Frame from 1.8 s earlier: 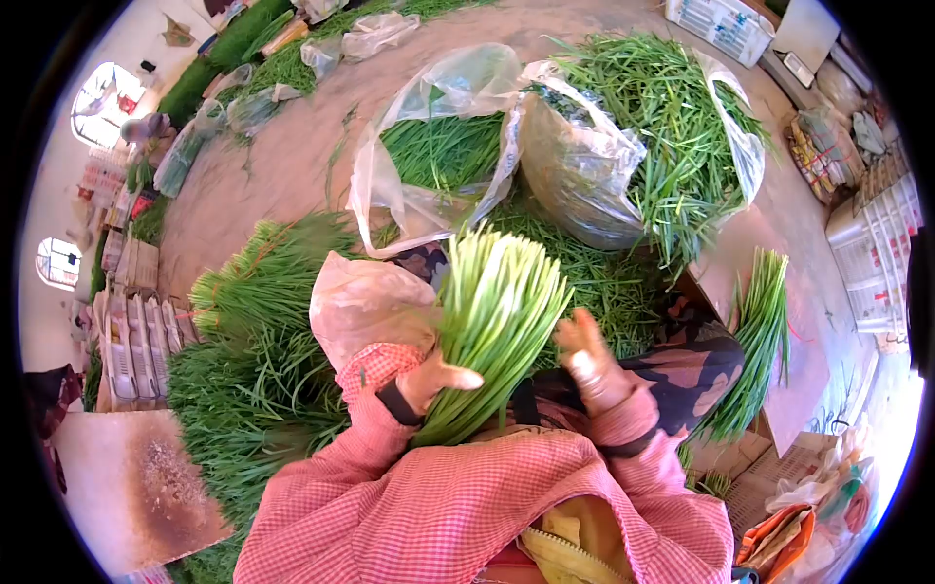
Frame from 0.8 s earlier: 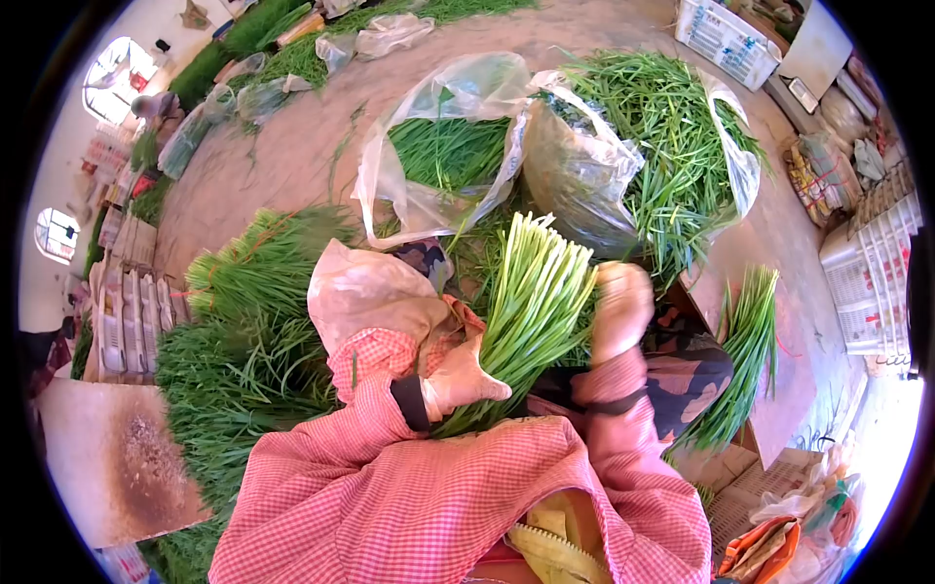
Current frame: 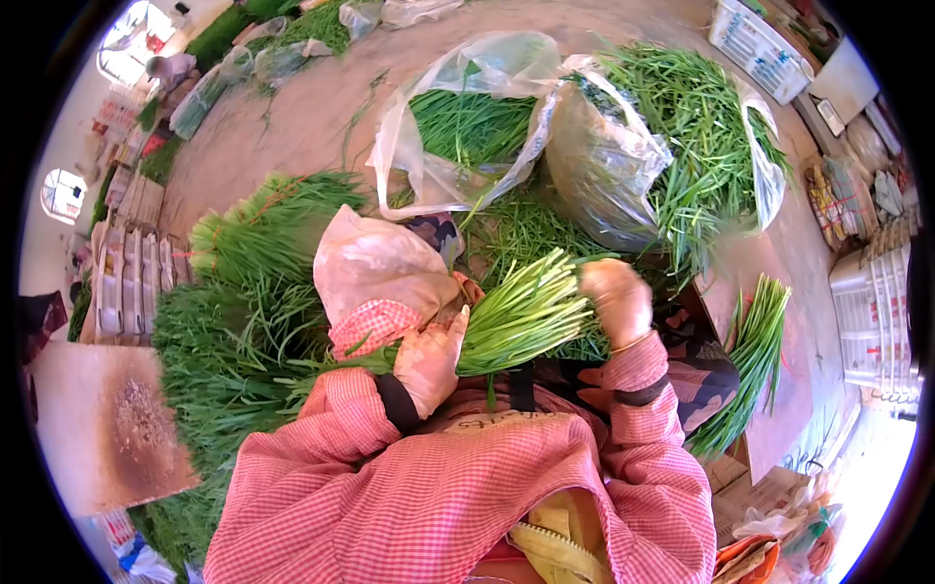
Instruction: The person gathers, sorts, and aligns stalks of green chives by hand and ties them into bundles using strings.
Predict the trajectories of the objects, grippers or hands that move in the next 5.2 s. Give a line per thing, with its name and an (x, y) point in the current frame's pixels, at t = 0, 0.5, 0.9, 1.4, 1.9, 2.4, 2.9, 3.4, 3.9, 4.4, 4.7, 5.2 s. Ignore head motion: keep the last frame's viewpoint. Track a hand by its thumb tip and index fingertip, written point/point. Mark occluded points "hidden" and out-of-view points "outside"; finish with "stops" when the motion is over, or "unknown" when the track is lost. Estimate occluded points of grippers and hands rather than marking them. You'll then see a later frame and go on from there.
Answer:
thick bunch of green chives: (504, 324) (488, 328) (507, 312) (529, 315) (518, 308) (511, 325) (509, 321) (496, 322) (487, 317) (556, 290) (718, 275) (785, 374)
left hand: (449, 354)/(462, 307) (439, 370)/(452, 315) (465, 391)/(506, 348) (511, 409)/(530, 336) (502, 403)/(505, 323) (484, 353)/(516, 340) (459, 349)/(504, 332) (454, 376)/(486, 348) (450, 361)/(485, 337) (533, 363)/(543, 336) (682, 345)/(688, 308) (760, 342)/(731, 321)
right hand: (600, 272)/(605, 272) (608, 252)/(614, 248) (608, 252)/(545, 249) (577, 297)/(586, 238) (608, 267)/(615, 219) (551, 314)/(549, 299) (679, 192)/(687, 198) (636, 211)/(640, 208) (661, 223)/(673, 217) (526, 321)/(552, 280) (705, 295)/(710, 266) (793, 357)/(797, 348)

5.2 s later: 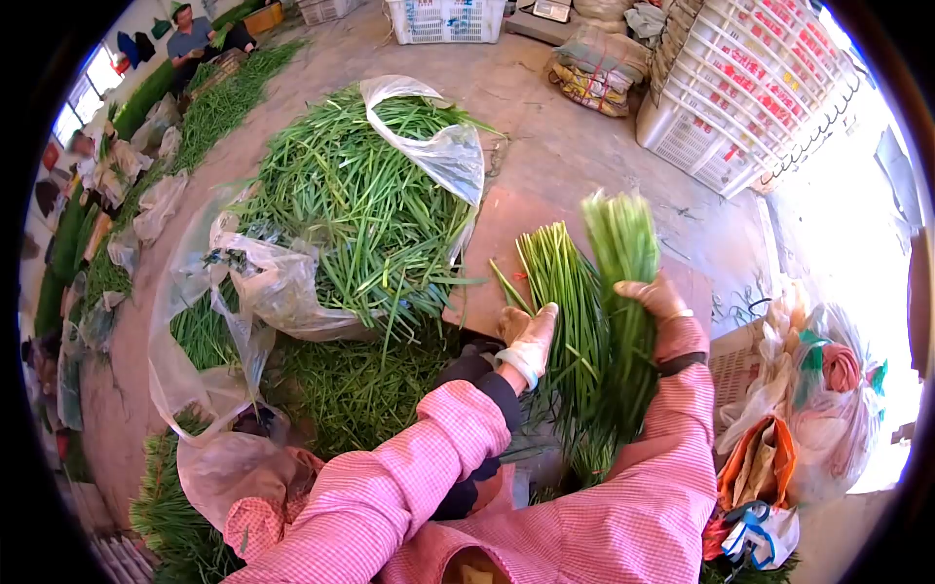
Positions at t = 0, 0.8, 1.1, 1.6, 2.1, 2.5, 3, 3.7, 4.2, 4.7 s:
thick bunch of green chives: (628, 299) (606, 330) (609, 325) (609, 325) (609, 325) (609, 325) hidden hidden hidden hidden
clear plastic bag of chive stalks: (205, 324) (205, 324) (205, 324) (205, 324) (205, 324) (205, 324) (205, 324) (168, 334) (115, 347) (108, 361)
left hand: (560, 308)/(521, 310) (584, 297)/(535, 279) (579, 311)/(537, 292) (567, 320)/(539, 301) (622, 297)/(634, 271) (616, 306)/(630, 278) (272, 345)/(239, 314) (91, 424)/(97, 405) (111, 458)/(118, 459) (108, 452)/(120, 457)
right hand: (612, 287)/(619, 265) (602, 309)/(633, 280) (543, 412)/(552, 410) (631, 302)/(634, 296) (608, 332)/(611, 324) (596, 432)/(589, 414) (490, 248)/(489, 202) (194, 341)/(189, 336) (191, 374)/(192, 372) (200, 378)/(196, 376)

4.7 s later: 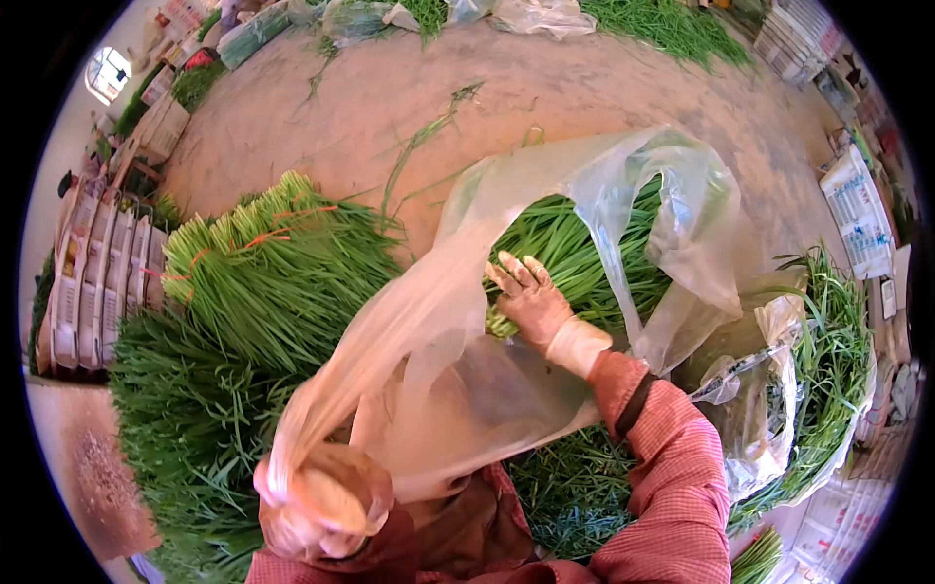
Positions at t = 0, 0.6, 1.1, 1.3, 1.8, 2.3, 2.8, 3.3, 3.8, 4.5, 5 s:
slim bunch of green chives: (552, 270) (567, 268) (593, 284) (666, 312) outside outside outside outside outside outside outside
clear plastic bag of chive stalks: (570, 270) (570, 312) (593, 248) (600, 252) (592, 278) stops
left hand: (302, 524)/(342, 535) (322, 438)/(268, 331) (546, 275)/(550, 225) (546, 298)/(549, 245) outside/(737, 568) outside outside outside outside outside outside
right hand: (507, 304)/(500, 290) (563, 283)/(555, 265) (614, 278)/(615, 261) (789, 311)/(798, 275) outside/(800, 545) (799, 545)/(800, 535) (728, 567)/(716, 568) outside (653, 542)/(649, 534) (723, 539)/(732, 532) outside/(632, 583)

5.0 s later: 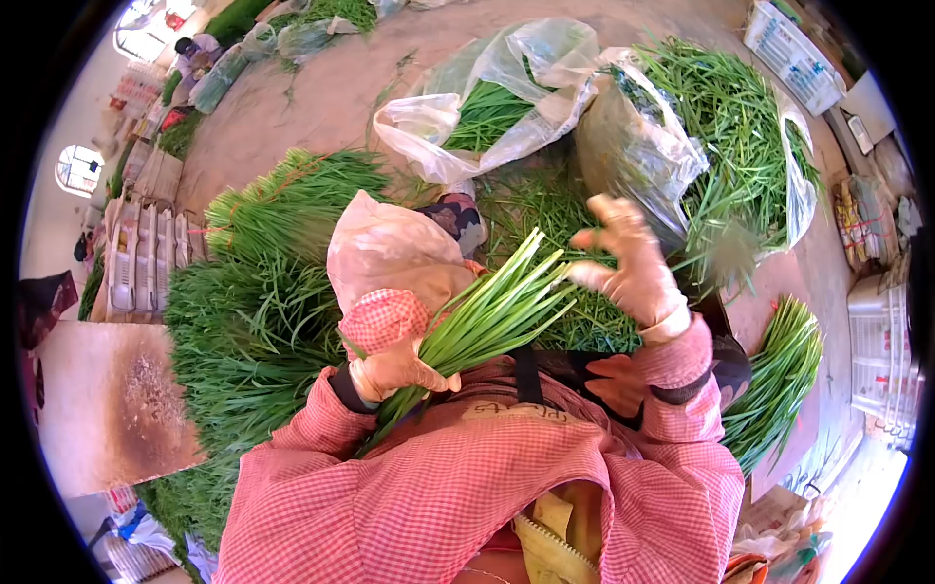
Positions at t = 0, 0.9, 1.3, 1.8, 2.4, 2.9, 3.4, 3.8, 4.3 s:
slim bunch of green chives: (475, 324) (471, 320) (473, 317) (456, 304) (444, 296) (481, 306) (475, 338) (508, 325) (551, 317)
left hand: (457, 390)/(477, 342) (457, 373)/(464, 346) (446, 370)/(449, 341) (422, 329)/(445, 280) (403, 295)/(432, 257) (450, 378)/(480, 341) (522, 310)/(555, 258) (553, 285)/(580, 285) (592, 293)/(610, 311)
right hand: (571, 272)/(579, 238) (621, 254)/(635, 242) (575, 262)/(568, 255) (512, 291)/(526, 270) (514, 291)/(518, 264) (605, 307)/(566, 256) (539, 251)/(515, 236) (574, 254)/(560, 228) (615, 262)/(590, 235)

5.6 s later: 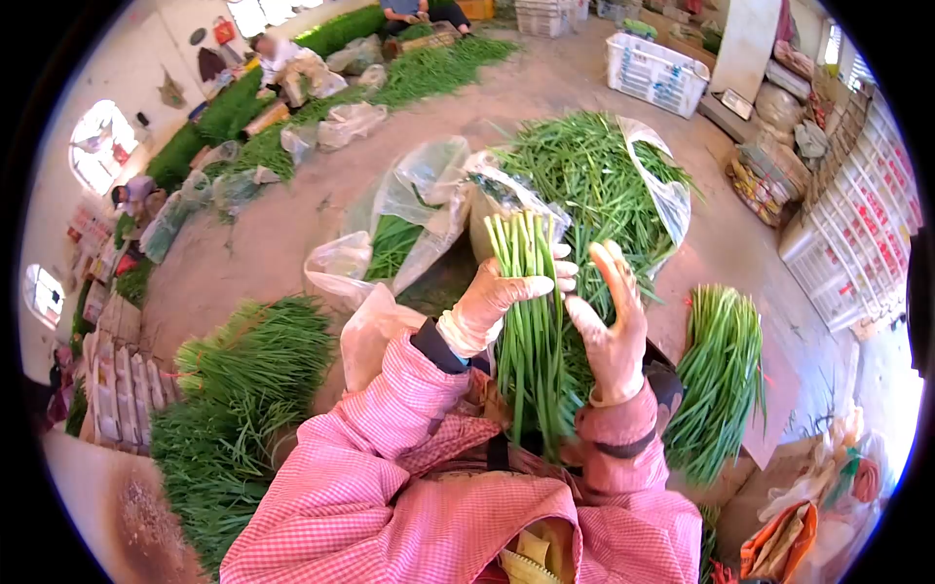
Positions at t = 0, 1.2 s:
slim bunch of green chives: (532, 328) (616, 246)
left hand: (548, 286)/(561, 253) (634, 222)/(628, 199)
right hand: (560, 304)/(598, 253) (584, 296)/(635, 232)

